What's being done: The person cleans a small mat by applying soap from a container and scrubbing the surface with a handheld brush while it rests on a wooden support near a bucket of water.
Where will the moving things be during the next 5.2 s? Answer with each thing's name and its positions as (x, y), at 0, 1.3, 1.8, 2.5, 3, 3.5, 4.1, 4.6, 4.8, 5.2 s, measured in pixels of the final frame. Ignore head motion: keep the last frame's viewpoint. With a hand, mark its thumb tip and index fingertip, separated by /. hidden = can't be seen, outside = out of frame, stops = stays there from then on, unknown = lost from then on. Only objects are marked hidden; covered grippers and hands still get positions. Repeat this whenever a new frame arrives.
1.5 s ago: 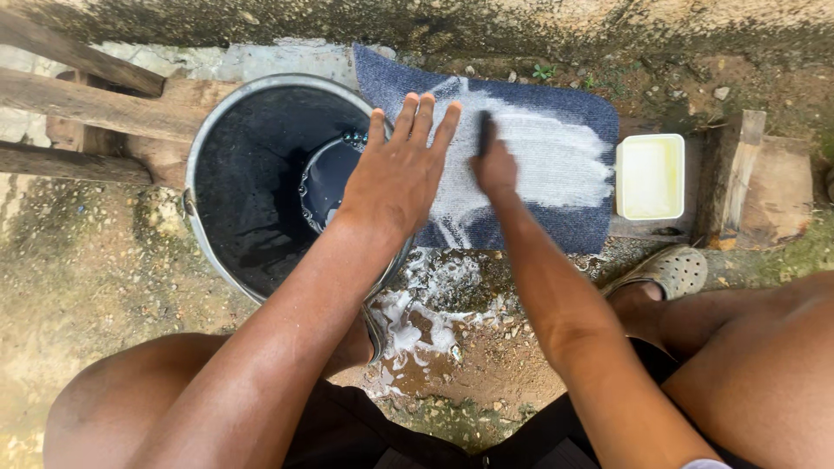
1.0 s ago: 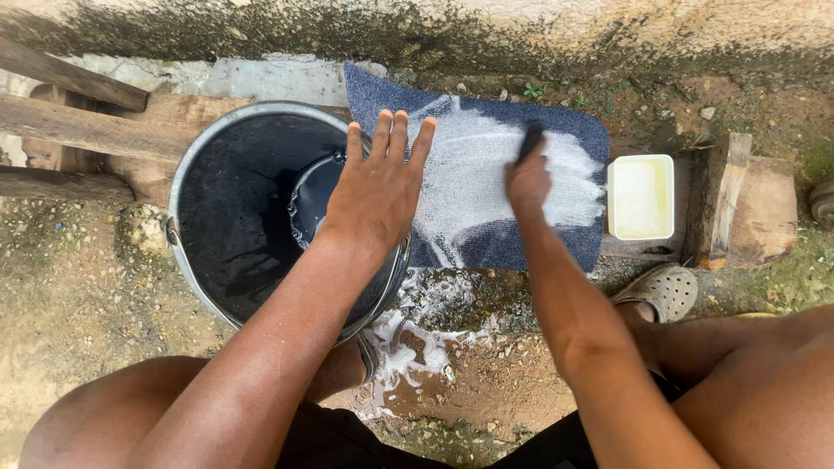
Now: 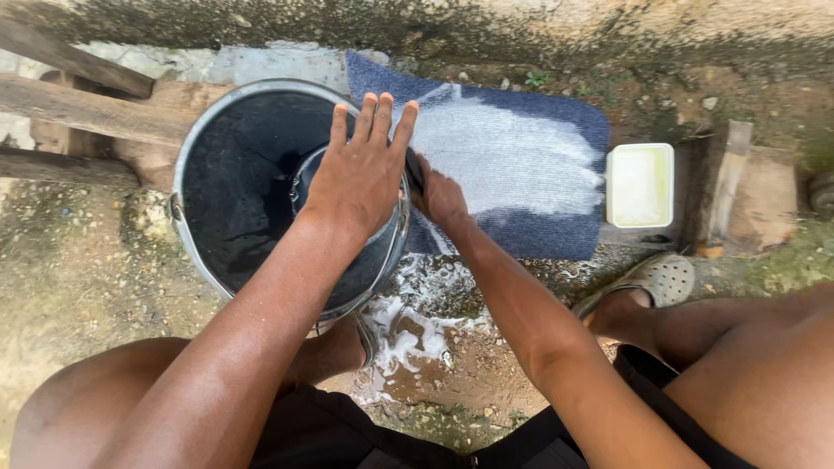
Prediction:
black scrub brush: (416, 173) (453, 165) (472, 199) (488, 230) (478, 236) (483, 212) (548, 183) (526, 174) (531, 169) (569, 172)
left hand: (390, 177)/(407, 107) (407, 181)/(427, 124) (428, 172)/(456, 119) (458, 197)/(500, 152) (448, 202)/(492, 155) (443, 191)/(489, 143) (430, 186)/(474, 131) (413, 184)/(444, 127) (413, 185)/(442, 128) (408, 187)/(446, 135)
right hand: (412, 193)/(424, 152) (447, 197)/(465, 167) (484, 223)/(495, 194) (494, 254)/(507, 234) (487, 261)/(496, 233) (490, 237)/(500, 217) (531, 199)/(557, 200) (516, 192)/(534, 188) (507, 182)/(530, 183) (539, 182)/(566, 182)

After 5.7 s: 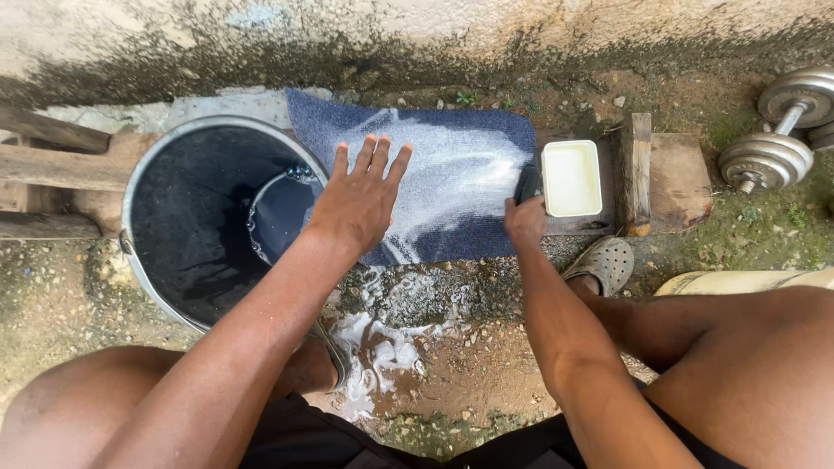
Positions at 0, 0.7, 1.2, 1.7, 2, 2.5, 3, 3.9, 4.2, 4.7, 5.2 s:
black scrub brush: (526, 186) (446, 192) (477, 174) (515, 189) (421, 217) (437, 191) (429, 195) (466, 1) outside outside outside
left hand: (385, 210)/(404, 146) (371, 199)/(394, 142) (376, 206)/(393, 146) (379, 209)/(391, 142) (372, 197)/(397, 141) (373, 190)/(395, 142) (367, 191)/(387, 140) (372, 157)/(336, 30) outside outside outside
right hand: (501, 190)/(531, 193) (437, 210)/(453, 201) (460, 190)/(496, 154) (491, 207)/(528, 171) (425, 242)/(424, 194) (435, 206)/(460, 163) (422, 218)/(435, 174) (458, 60)/(496, 10) outside outside outside

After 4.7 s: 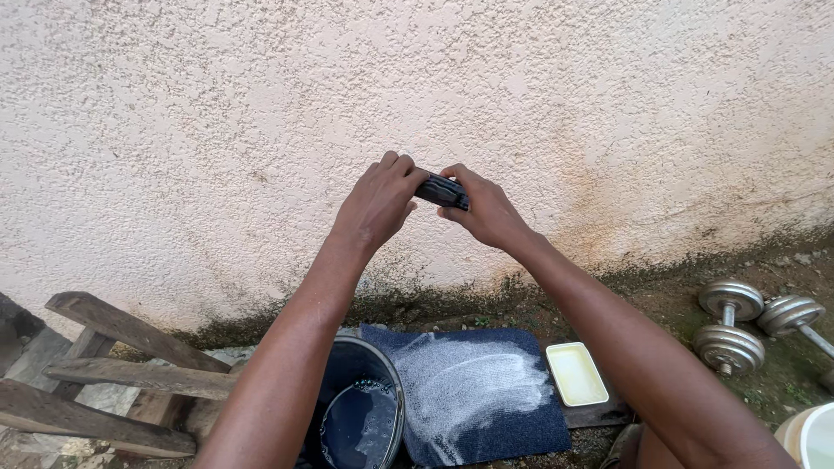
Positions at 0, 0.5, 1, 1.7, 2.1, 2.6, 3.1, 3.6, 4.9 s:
black scrub brush: (437, 190) (425, 171) (439, 174) (452, 164) (448, 170) (458, 194) (462, 229) (458, 285) (435, 357)
left hand: (410, 209)/(421, 179) (428, 193)/(412, 195) (433, 210)/(439, 170) (394, 232)/(397, 177) (400, 240)/(401, 184) (409, 262)/(413, 208) (405, 297)/(419, 248) (403, 329)/(428, 290) (394, 360)/(406, 329)
right hand: (438, 213)/(445, 180) (440, 190)/(435, 186) (446, 201)/(443, 184) (440, 193)/(456, 171) (439, 199)/(456, 174) (448, 220)/(465, 204) (455, 249)/(471, 242) (451, 297)/(468, 297) (444, 373)/(441, 346)

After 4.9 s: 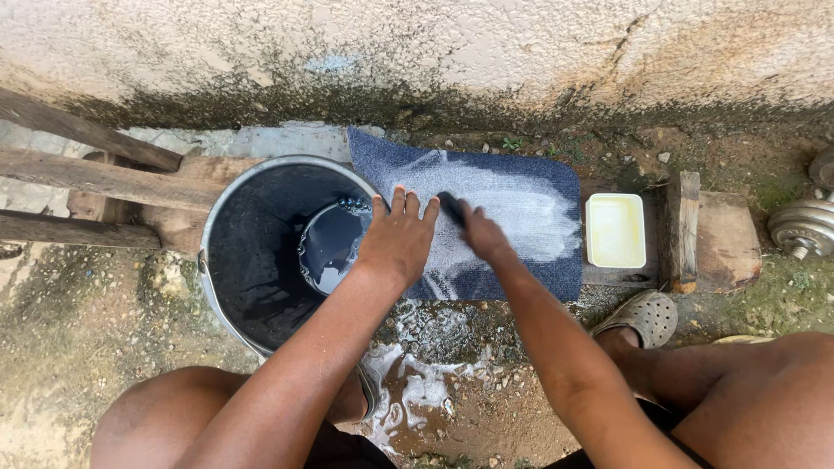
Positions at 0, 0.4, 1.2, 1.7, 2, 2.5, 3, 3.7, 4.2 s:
black scrub brush: (455, 212) (453, 224) (530, 251) (548, 257) (483, 252) (492, 234) (466, 231) (479, 243) (479, 243)
left hand: (409, 240)/(430, 195) (411, 234)/(428, 192) (407, 236)/(437, 197) (422, 247)/(438, 198) (408, 232)/(434, 192) (407, 232)/(427, 189) (405, 233)/(428, 187) (415, 222)/(438, 182) (392, 220)/(380, 157)
right hand: (463, 233)/(464, 199) (457, 248)/(460, 212) (514, 269)/(534, 237) (521, 265)/(550, 241) (483, 269)/(489, 234) (484, 258)/(494, 224) (454, 246)/(475, 219) (491, 239)/(492, 235) (441, 184)/(433, 141)

